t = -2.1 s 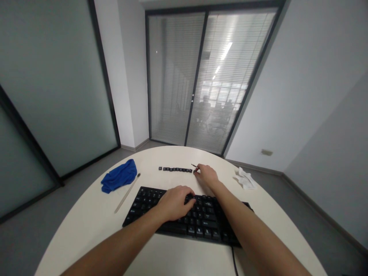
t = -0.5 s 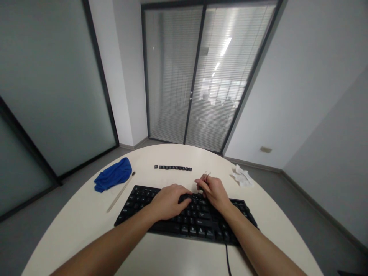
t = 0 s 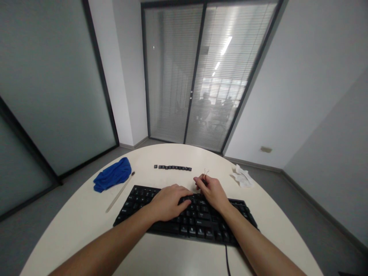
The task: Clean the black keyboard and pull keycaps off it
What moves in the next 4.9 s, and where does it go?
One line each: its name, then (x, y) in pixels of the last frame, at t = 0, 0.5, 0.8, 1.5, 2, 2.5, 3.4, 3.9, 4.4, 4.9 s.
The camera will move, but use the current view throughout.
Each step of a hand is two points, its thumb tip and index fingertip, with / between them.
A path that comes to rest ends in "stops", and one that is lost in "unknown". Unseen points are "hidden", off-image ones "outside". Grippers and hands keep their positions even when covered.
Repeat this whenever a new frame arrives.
wire keycap puller with black handle: (204, 180) (209, 185) (208, 187) (206, 183) (208, 182) (203, 187) (202, 190) (202, 194) (203, 188) (202, 171)
black keycap: hidden hidden hidden hidden hidden hidden hidden (194, 194) (197, 185) (199, 174)
left hand: (190, 202)/(195, 195) (190, 201)/(195, 196) (190, 201)/(194, 196) (190, 201)/(194, 195) (190, 201)/(194, 196) (190, 197)/(191, 193) (188, 192)/(188, 184) (189, 192)/(187, 182) (188, 193)/(189, 189) (188, 196)/(189, 195)
right hand: (195, 178)/(197, 186) (202, 187)/(200, 193) (200, 192)/(199, 193) (200, 188)/(201, 192) (201, 185)/(202, 191) (193, 191)/(192, 191) (197, 187)/(190, 186) (194, 195)/(186, 190) (201, 188)/(197, 184) (200, 175)/(201, 173)

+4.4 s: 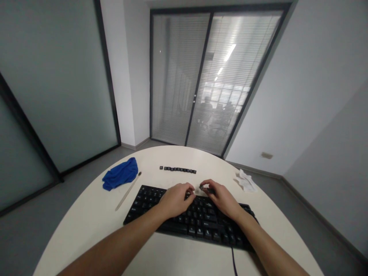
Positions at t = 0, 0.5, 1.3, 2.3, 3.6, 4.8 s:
wire keycap puller with black handle: (209, 191) (206, 174) (216, 169) (222, 188) (217, 187) (218, 187)
black keycap: (202, 188) (203, 177) (199, 172) stops
right hand: (206, 191)/(202, 187) (204, 178)/(205, 176) (209, 166)/(206, 172) (213, 190)/(212, 195) (211, 190)/(209, 196) (211, 190)/(210, 199)

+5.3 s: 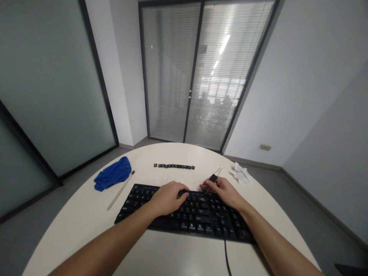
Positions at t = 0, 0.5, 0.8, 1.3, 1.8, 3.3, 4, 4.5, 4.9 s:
wire keycap puller with black handle: (213, 179) (211, 181) (214, 177) (214, 183) (216, 189) (201, 166) (216, 166) (220, 182) (220, 183)
black keycap: hidden hidden hidden hidden (207, 191) (197, 169) stops
right hand: (205, 181)/(203, 188) (204, 183)/(201, 190) (208, 177)/(206, 186) (207, 184)/(205, 190) (207, 192)/(204, 188) (198, 170)/(201, 168) (213, 158)/(210, 168) (211, 183)/(212, 188) (211, 185)/(211, 190)

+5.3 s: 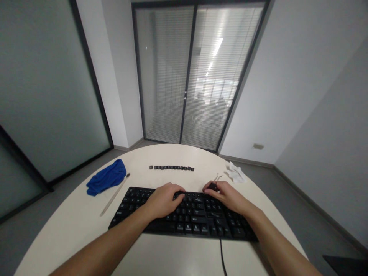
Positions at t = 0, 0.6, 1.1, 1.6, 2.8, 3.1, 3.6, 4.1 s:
wire keycap puller with black handle: (212, 186) (212, 181) (213, 180) (215, 178) (216, 178) (220, 181) (214, 185) (204, 169)
black keycap: hidden hidden hidden (208, 191) (206, 188) (206, 188) (206, 186) (200, 174)
right hand: (206, 190)/(204, 193) (206, 183)/(208, 189) (206, 183)/(207, 189) (208, 180)/(209, 186) (208, 178)/(206, 181) (214, 181)/(208, 180) (208, 187)/(204, 187) (202, 175)/(201, 174)

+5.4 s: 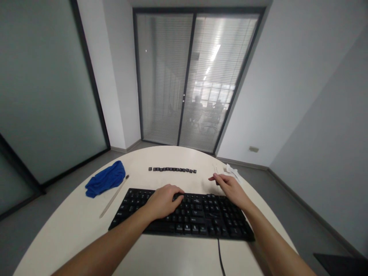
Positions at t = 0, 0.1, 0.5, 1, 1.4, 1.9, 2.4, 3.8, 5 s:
wire keycap puller with black handle: (217, 180) (219, 182) (217, 184) (216, 186) (216, 188) (216, 184) (217, 182) (218, 181) (214, 180)
black keycap: hidden hidden hidden hidden hidden hidden (211, 192) (208, 189) (206, 183)
right hand: (213, 174)/(210, 180) (212, 176)/(210, 182) (210, 189)/(210, 187) (209, 190)/(209, 192) (209, 193)/(207, 196) (210, 189)/(209, 195) (210, 187)/(211, 195) (214, 182)/(209, 181) (209, 185)/(207, 183)

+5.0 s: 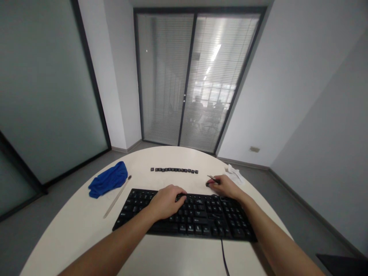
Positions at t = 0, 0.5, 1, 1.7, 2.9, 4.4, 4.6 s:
wire keycap puller with black handle: (216, 180) (205, 171) (209, 170) (223, 184) (218, 185) stops
black keycap: (208, 184) (201, 173) stops
left hand: (186, 197)/(188, 196) (186, 197)/(187, 196) (186, 197)/(188, 196) (176, 196)/(178, 198) stops
right hand: (211, 185)/(209, 184) (204, 174)/(202, 172) (203, 169)/(204, 163) (212, 181)/(217, 188) (208, 187)/(212, 193) (210, 194)/(208, 197) (210, 192)/(209, 196)

